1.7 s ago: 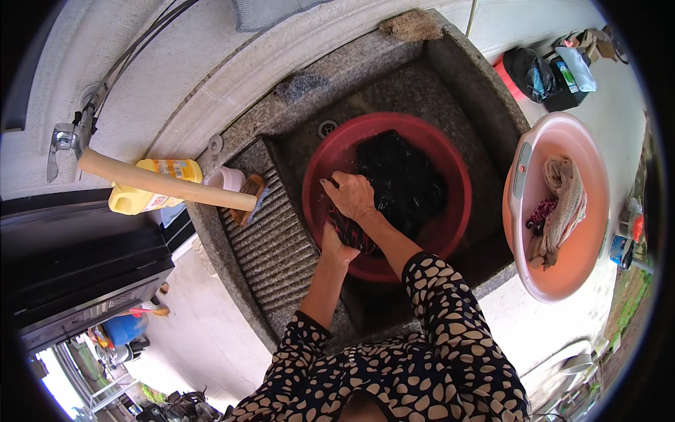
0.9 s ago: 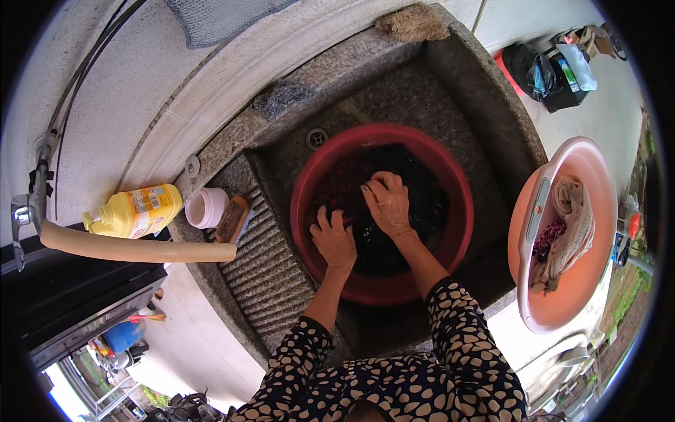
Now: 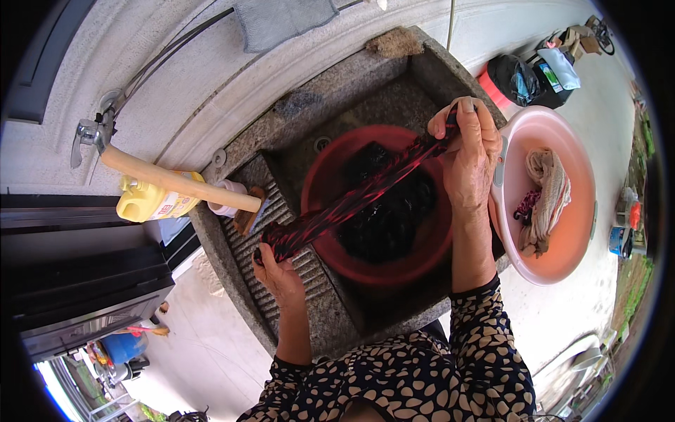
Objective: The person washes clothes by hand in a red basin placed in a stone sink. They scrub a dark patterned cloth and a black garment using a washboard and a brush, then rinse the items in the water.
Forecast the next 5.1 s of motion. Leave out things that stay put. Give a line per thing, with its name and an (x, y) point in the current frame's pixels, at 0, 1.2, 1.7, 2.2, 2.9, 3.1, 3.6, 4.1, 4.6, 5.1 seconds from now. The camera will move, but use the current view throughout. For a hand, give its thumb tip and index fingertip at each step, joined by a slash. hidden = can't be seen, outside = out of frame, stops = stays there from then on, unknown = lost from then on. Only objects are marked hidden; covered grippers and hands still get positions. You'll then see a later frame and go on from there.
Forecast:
red and navy patterned cloth: (356, 198) (352, 227) (359, 238) (374, 235) (366, 189) (371, 191) (379, 189) (384, 214) (360, 203) (377, 196)
left hand: (267, 247)/(264, 239) (305, 284)/(298, 285) (314, 287)/(308, 284) (317, 294)/(304, 283) (335, 210)/(317, 203) (352, 205)/(337, 193) (349, 207)/(341, 203) (333, 218)/(350, 212) (333, 196)/(322, 193) (330, 205)/(326, 199)
right hand: (455, 102)/(440, 118) (426, 183)/(424, 168) (382, 187)/(382, 179) (352, 245)/(349, 235) (402, 161)/(400, 153) (370, 185)/(365, 166) (398, 167)/(400, 167) (323, 207)/(336, 212) (358, 166)/(359, 161) (406, 167)/(408, 155)

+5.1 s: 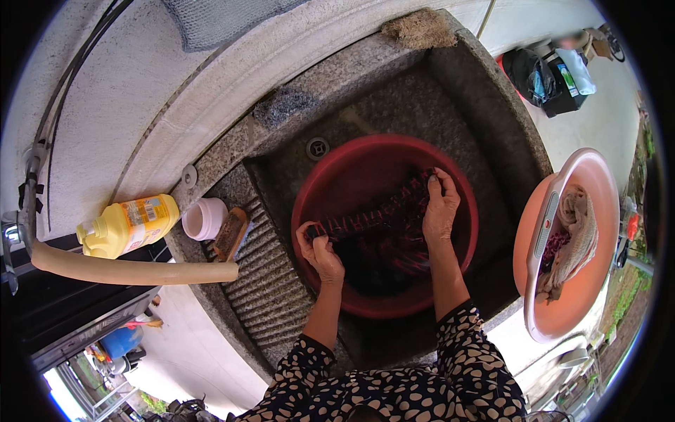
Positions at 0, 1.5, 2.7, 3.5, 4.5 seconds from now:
red and navy patterned cloth: (382, 219) (365, 208) (380, 222) (376, 204) (324, 244)
left hand: (326, 228)/(320, 221) (338, 202)/(340, 193) (333, 213)/(333, 207) (351, 212)/(344, 200) (340, 278)/(344, 249)
right hand: (417, 184)/(420, 168) (378, 186)/(385, 171) (399, 165)/(398, 171) (410, 185)/(412, 175) (346, 260)/(348, 207)

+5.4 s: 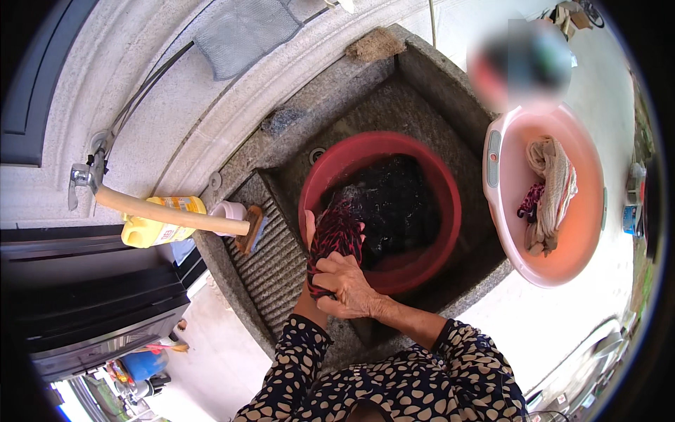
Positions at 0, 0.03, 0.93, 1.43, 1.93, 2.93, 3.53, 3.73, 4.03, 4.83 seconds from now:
red and navy patterned cloth: (335, 237) (333, 242) (361, 193) (335, 224) (348, 238) (351, 180) (337, 234) (335, 235) (350, 247) (361, 192)
left hand: (313, 222)/(338, 216) (314, 224)/(338, 217) (314, 214)/(313, 211) (298, 224)/(328, 218) (329, 223)/(348, 215) (355, 219)/(350, 202) (313, 217)/(337, 208) (329, 218)/(349, 213) (322, 231)/(341, 223) (368, 212)/(355, 193)
right hand: (319, 297)/(318, 283) (316, 305)/(315, 290) (389, 182)/(397, 183) (342, 253)/(333, 249) (328, 204)/(341, 198) (367, 201)/(368, 186) (314, 282)/(315, 260) (320, 212)/(332, 212) (303, 255)/(315, 250) (378, 202)/(380, 181)

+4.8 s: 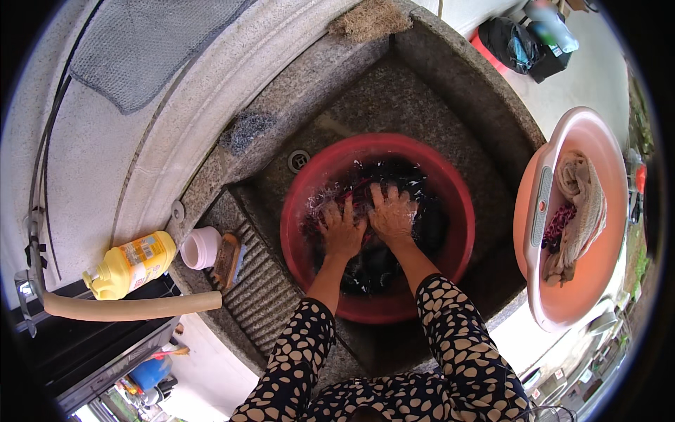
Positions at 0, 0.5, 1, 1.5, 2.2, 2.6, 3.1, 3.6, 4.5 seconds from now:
red and navy patterned cloth: (356, 209) (350, 233) (360, 218) (375, 336) (352, 333) (383, 313) (381, 288) (365, 342) (373, 305)
left hand: (364, 220)/(347, 198) (356, 266)/(345, 247) (357, 293)/(352, 278) (328, 250)/(380, 244) (297, 340)/(352, 306) (410, 336)/(358, 281) (386, 296)/(366, 273) (300, 333)/(362, 293) (415, 304)/(388, 275)
right hand: (375, 210)/(377, 186) (366, 235)/(347, 193) (382, 228)/(360, 208) (379, 391)/(340, 402) (376, 295)/(338, 263) (367, 294)/(357, 286) (365, 275)/(367, 264) (371, 323)/(376, 320) (339, 296)/(337, 299)

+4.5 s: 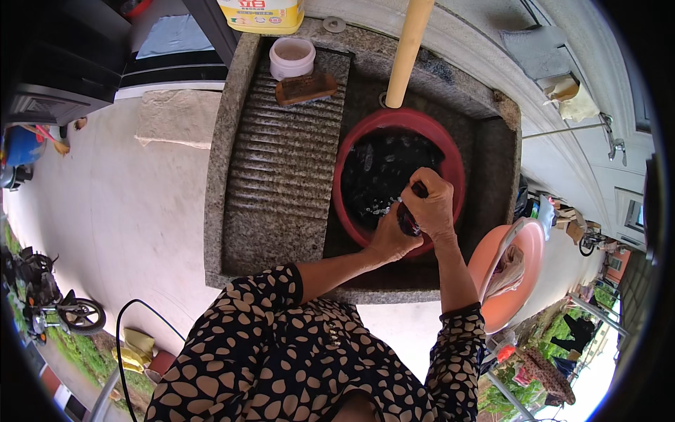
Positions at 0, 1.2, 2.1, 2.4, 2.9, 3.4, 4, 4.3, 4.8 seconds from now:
red and navy patterned cloth: (410, 214) (406, 200) (388, 179) (388, 181) (417, 210) (416, 268) (429, 234) (449, 224) (478, 258)
left hand: (422, 237)/(410, 209) (422, 247)/(424, 224) (406, 197)/(402, 189) (404, 208)/(400, 182) (414, 210)/(423, 187) (441, 332)/(446, 339) (412, 272)/(422, 263) (425, 255)/(438, 260) (398, 191)/(387, 193)
right hand: (411, 187)/(415, 187) (426, 156)/(425, 159) (412, 153)/(411, 146) (402, 159)/(404, 155) (467, 221)/(458, 227) (475, 270)/(479, 240) (432, 215)/(437, 227) (462, 192)/(456, 198) (500, 256)/(507, 251)

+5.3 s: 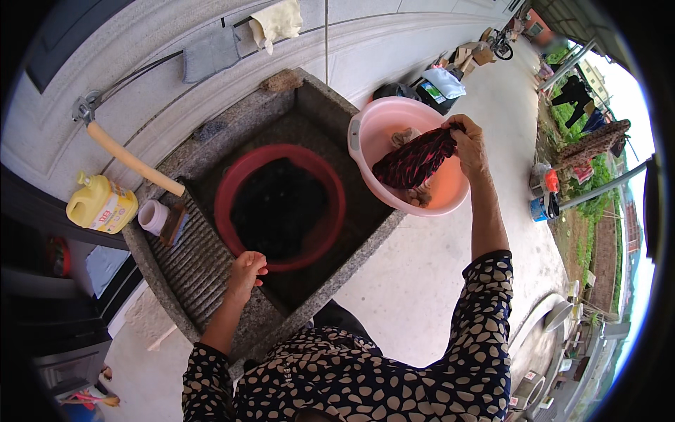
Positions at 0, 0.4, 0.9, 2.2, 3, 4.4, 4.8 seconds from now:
black garment: (278, 207) (278, 207) (278, 207) (274, 224) (276, 220) (285, 213) (284, 223)
left hand: (264, 257)/(263, 257) (271, 260)/(269, 262) (260, 248)/(257, 243) (238, 224)/(255, 219) (232, 200)/(235, 205) (245, 222)/(257, 217) (262, 225)/(245, 211)
right hand: (451, 131)/(445, 124) (451, 159)/(455, 147) (301, 206)/(294, 188) (239, 258)/(246, 248) (290, 190)/(291, 181) (230, 225)/(241, 227) (269, 202)/(274, 182)

